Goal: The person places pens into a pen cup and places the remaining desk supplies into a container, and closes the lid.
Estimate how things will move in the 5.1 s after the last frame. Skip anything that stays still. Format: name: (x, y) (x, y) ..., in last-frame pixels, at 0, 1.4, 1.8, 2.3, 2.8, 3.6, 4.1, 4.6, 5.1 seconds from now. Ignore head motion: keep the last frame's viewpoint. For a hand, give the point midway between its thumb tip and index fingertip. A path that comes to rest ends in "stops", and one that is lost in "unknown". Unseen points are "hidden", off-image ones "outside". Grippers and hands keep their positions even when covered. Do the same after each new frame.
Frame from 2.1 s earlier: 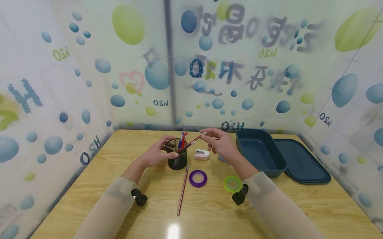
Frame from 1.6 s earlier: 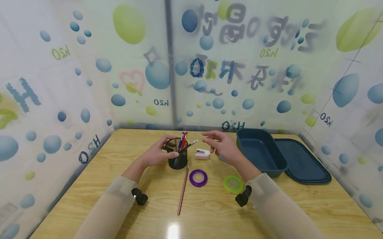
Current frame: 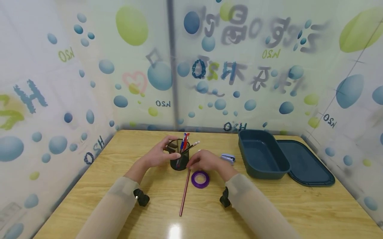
red pencil with white eraser: (186, 190) (175, 180) (178, 177) (188, 173) (200, 165) (202, 136) (195, 141) (187, 149) (187, 149)
right hand: (186, 168) (189, 164) (191, 167) (196, 160) (207, 148) (211, 127) (200, 132) (199, 137) (215, 141)

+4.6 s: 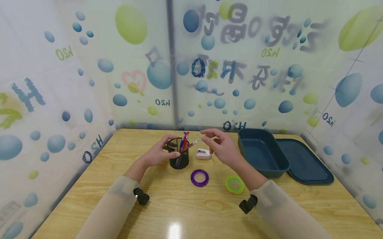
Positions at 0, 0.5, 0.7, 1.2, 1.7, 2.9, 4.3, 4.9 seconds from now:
green tape roll: (235, 185) (235, 185) (235, 185) (235, 185) (235, 185) (235, 185) (236, 184) (237, 172)
left hand: (175, 145) (176, 145) (174, 143) (166, 151) (193, 171) (230, 176) (233, 185) (234, 174)
right hand: (198, 136) (214, 140) (223, 141) (248, 145) (268, 147) (278, 160) stops

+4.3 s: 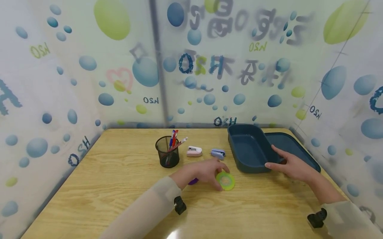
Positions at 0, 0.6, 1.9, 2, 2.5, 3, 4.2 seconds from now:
green tape roll: (226, 181) (227, 169) (250, 150) (250, 150) (252, 152) (247, 160) (247, 160)
left hand: (223, 181) (224, 170) (247, 150) (248, 150) (249, 152) (250, 152) (205, 169)

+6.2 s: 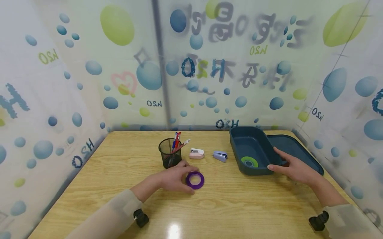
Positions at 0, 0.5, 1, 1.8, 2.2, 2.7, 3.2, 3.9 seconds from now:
purple tape roll: (195, 180) (197, 181) (209, 172) (236, 159) (244, 151) (251, 150) (252, 152) (251, 161)
left hand: (193, 181) (196, 182) (208, 174) (235, 160) (243, 153) (250, 151) (251, 153) (245, 148)

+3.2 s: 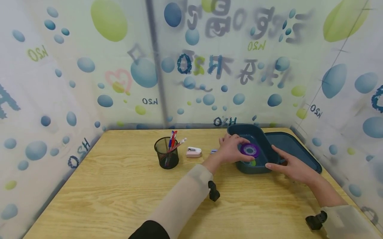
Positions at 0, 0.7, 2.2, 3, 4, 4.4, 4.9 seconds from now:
purple tape roll: (250, 151) (247, 159) stops
small blue stapler: (214, 152) hidden (218, 156) (222, 147) (245, 147) (251, 148) (255, 150)
left hand: (249, 152) (242, 147) (217, 156) (222, 149) (244, 148) (250, 149) (254, 150)

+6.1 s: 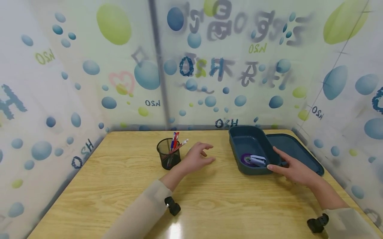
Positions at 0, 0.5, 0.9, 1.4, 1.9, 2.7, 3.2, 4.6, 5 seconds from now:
small pink and white stapler: (195, 153) (195, 153) (202, 155) (203, 152) (204, 152) (206, 155) (210, 153) (242, 143) (246, 142)
left hand: (211, 153) (204, 153) (208, 157) (203, 150) (203, 153) (205, 157) (208, 153) (239, 144) (243, 143)

